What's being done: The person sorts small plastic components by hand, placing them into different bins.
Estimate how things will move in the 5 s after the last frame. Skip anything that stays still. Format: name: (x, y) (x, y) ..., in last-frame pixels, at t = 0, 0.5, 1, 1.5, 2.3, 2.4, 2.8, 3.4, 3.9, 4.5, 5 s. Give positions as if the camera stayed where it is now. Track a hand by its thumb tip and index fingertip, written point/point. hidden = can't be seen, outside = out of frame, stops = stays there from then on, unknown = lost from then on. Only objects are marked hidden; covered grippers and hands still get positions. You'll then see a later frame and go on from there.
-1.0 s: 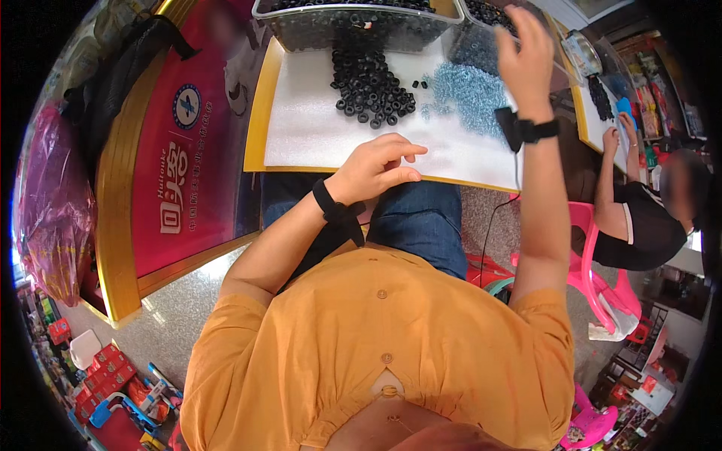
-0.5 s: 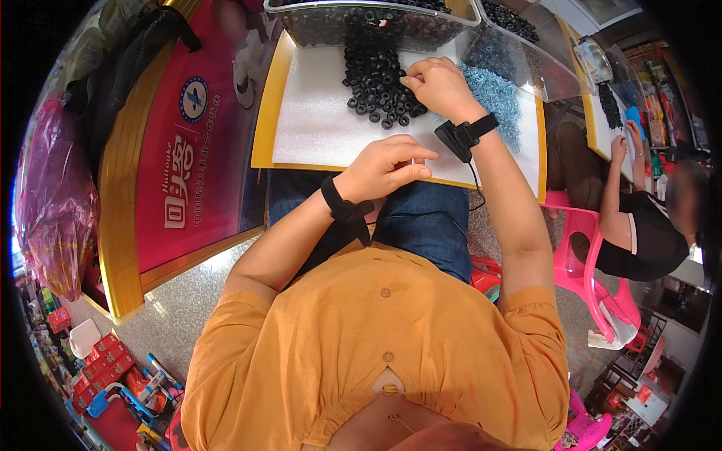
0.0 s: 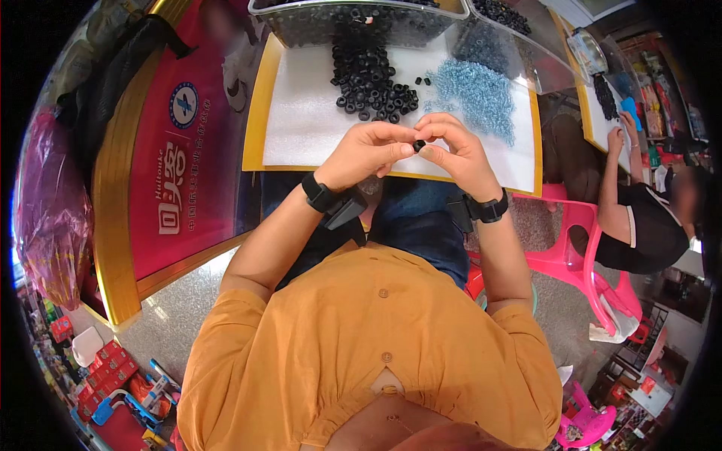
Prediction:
small black plastic plug: (419, 80) (419, 80) (419, 80) (419, 80) (419, 80) (419, 80) (419, 80) (420, 113) (420, 143) (419, 148) (424, 153)
left hand: (407, 144)/(417, 136) (414, 149)/(419, 138) (418, 155)/(422, 141) (415, 153)/(416, 139) (418, 160)/(420, 141) (417, 157)/(418, 138) (416, 144)/(416, 133) (413, 147)/(415, 133) (414, 152)/(416, 134) (416, 157)/(415, 139) (417, 162)/(424, 143)
right hand: (422, 149)/(418, 133) (434, 119)/(427, 111) (436, 90)/(435, 87) (420, 144)/(418, 139) (428, 140)/(424, 135) (426, 139)/(422, 136) (430, 78)/(427, 76) (433, 114)/(431, 111) (429, 140)/(420, 136) (429, 142)/(422, 145) (432, 147)/(419, 151)

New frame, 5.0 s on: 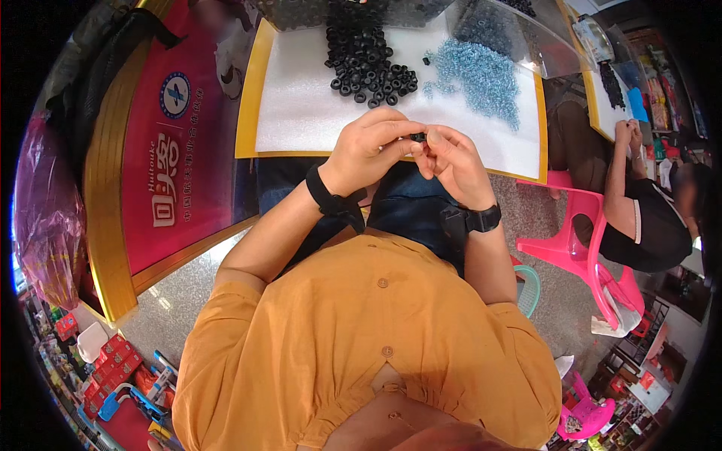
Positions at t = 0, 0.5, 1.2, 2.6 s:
left hand: (417, 145)/(423, 126) (418, 156)/(431, 133) (422, 146)/(424, 127) (410, 126)/(414, 110)
right hand: (432, 130)/(419, 134) (431, 137)/(411, 138) (540, 14)/(541, 6) (427, 111)/(416, 116)

